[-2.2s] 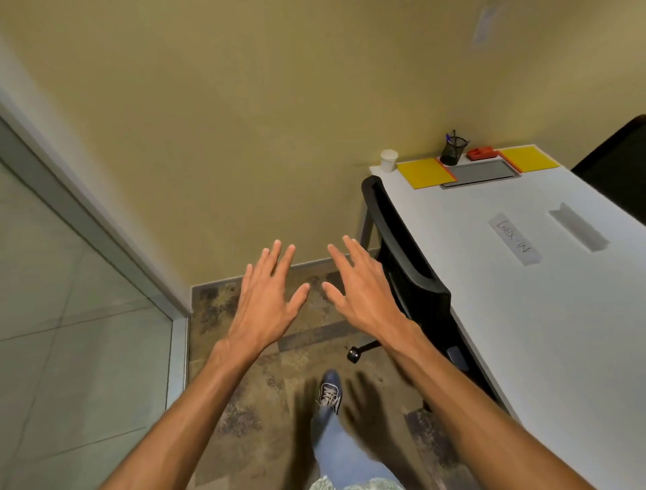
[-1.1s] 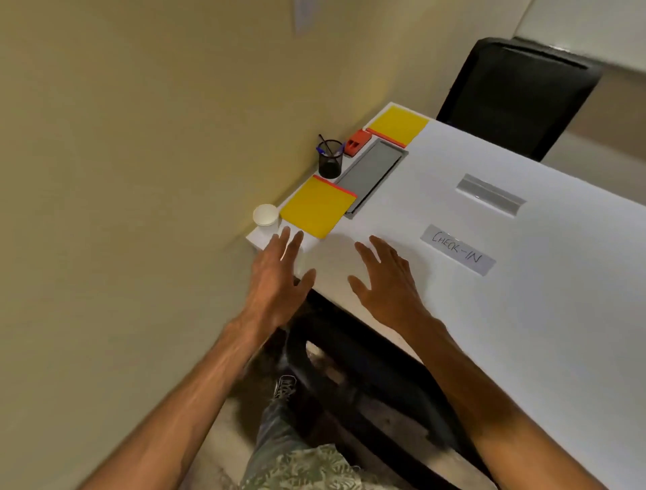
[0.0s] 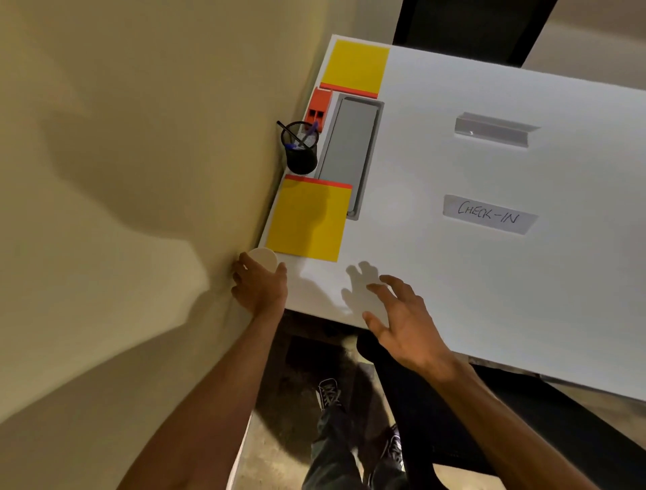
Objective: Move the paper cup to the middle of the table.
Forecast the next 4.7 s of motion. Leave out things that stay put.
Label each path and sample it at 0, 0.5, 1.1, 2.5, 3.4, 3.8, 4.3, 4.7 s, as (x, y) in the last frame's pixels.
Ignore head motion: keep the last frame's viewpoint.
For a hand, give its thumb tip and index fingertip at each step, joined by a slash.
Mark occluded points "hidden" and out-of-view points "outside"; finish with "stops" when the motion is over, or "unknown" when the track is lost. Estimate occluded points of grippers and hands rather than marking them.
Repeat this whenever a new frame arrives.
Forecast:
white paper cup: (261, 265) (344, 271) outside outside (645, 244) (602, 230) (595, 227) (595, 230)
white paper cup: (260, 262) (346, 268) outside outside outside (641, 280) (640, 280) outside
left hand: (283, 265)/(243, 259) (373, 280)/(338, 250) outside outside outside outside/(622, 269) outside/(619, 270) outside/(628, 273)
right hand: (366, 311)/(368, 283) (390, 318)/(400, 274) outside outside (640, 266)/outside (596, 248)/(610, 224) (588, 244)/(604, 221) (612, 254)/(636, 213)

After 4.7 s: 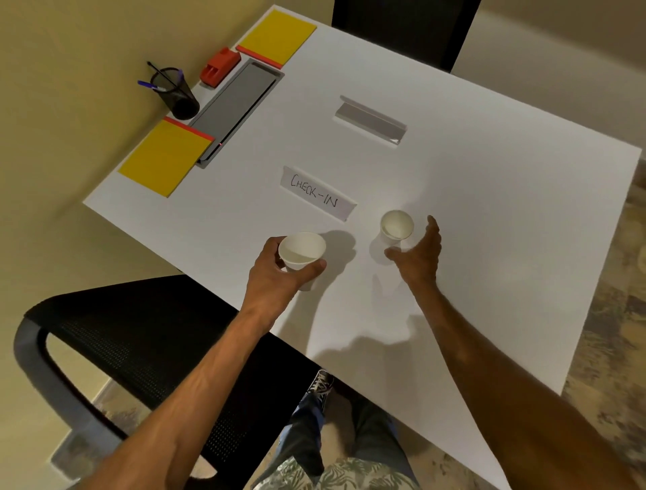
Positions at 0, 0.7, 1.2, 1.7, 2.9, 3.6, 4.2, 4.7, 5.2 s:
white paper cup: (302, 255) (414, 310) outside outside outside outside outside outside outside
left hand: (323, 262)/(298, 241) (437, 340)/(418, 288) outside outside outside outside outside outside outside
right hand: (387, 252)/(428, 220) (389, 341)/(435, 290) outside outside outside outside outside outside outside

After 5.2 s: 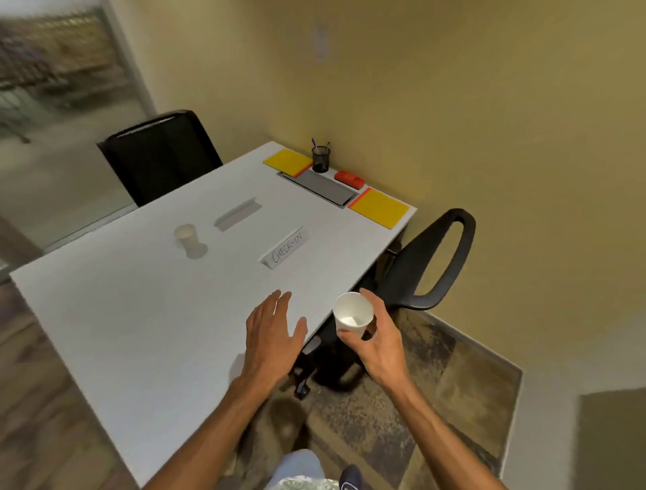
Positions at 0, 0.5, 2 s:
white paper cup: (352, 314) (296, 268) (238, 261)
left hand: (302, 315)/(286, 290) (257, 289)/(234, 273) (215, 272)/(187, 269)
right hand: (338, 329)/(359, 290) (289, 283)/(298, 247) (235, 273)/(243, 246)

